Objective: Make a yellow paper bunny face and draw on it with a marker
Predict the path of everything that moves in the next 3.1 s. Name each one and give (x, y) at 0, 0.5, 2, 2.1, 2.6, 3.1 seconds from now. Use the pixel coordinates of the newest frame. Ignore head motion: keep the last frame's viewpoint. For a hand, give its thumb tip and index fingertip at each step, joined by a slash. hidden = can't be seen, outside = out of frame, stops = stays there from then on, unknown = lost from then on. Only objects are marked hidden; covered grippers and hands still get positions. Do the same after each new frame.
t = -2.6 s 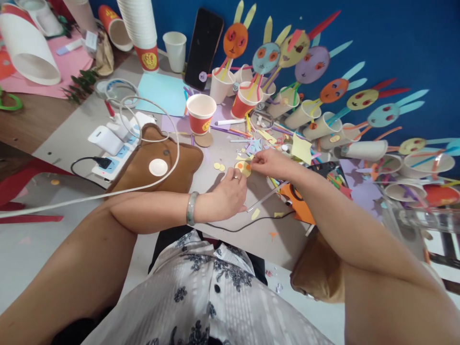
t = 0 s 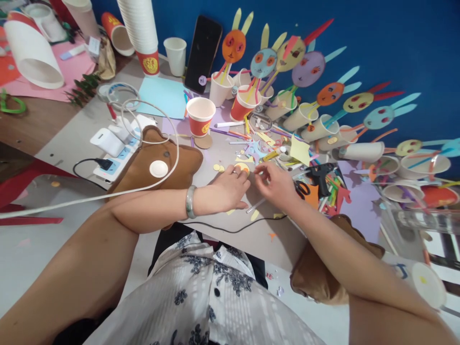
left hand: (247, 204)/(244, 182) (247, 204)/(243, 182) (249, 198)/(246, 180) (249, 197)/(246, 180) (251, 192)/(246, 178) (249, 192)/(245, 177)
right hand: (257, 175)/(254, 170) (257, 180)/(248, 171) (255, 180)/(253, 174) (255, 180)/(254, 176) (253, 180)/(251, 184) (257, 212)/(253, 216)

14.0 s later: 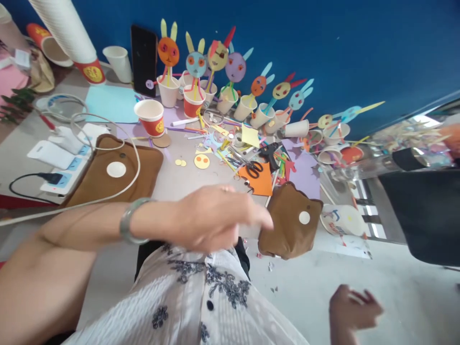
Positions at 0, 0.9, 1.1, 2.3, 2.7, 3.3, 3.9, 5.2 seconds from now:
left hand: (240, 220)/(259, 219) (221, 194)/(223, 190) (224, 188)/(229, 181) (223, 171)/(222, 177) (225, 166)/(228, 177) (230, 165)/(219, 175) (223, 160)/(224, 174) (225, 171)/(224, 177)
right hand: (348, 271)/(352, 260) (214, 121)/(217, 121) (220, 111)/(225, 116) (222, 170)/(218, 166) (226, 171)/(220, 173) (220, 171)/(223, 158) (227, 169)/(221, 167) (225, 173)/(223, 173)

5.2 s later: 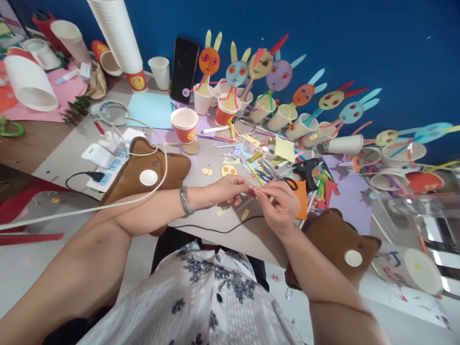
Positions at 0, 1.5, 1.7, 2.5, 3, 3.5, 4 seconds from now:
left hand: (254, 187)/(252, 193) (241, 202)/(244, 206) (242, 203)/(243, 205) (238, 207)/(239, 212) (238, 209)/(240, 213) (243, 208)/(242, 213) (244, 208)/(241, 213)

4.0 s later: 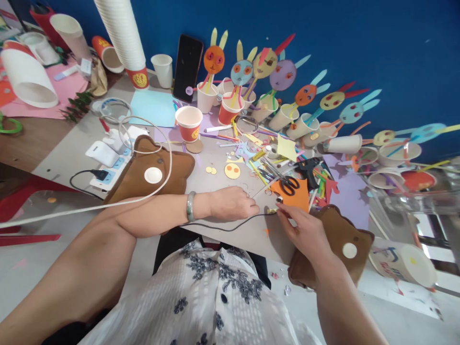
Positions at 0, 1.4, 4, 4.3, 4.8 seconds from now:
yellow paper bunny face: (232, 171) (232, 171) (238, 177) stops
left hand: (248, 207)/(246, 211) (272, 224)/(259, 222) (250, 210)/(251, 193) (249, 210)/(249, 196) (247, 206)/(245, 192)
right hand: (280, 212)/(275, 205) (243, 204)/(241, 189) unknown

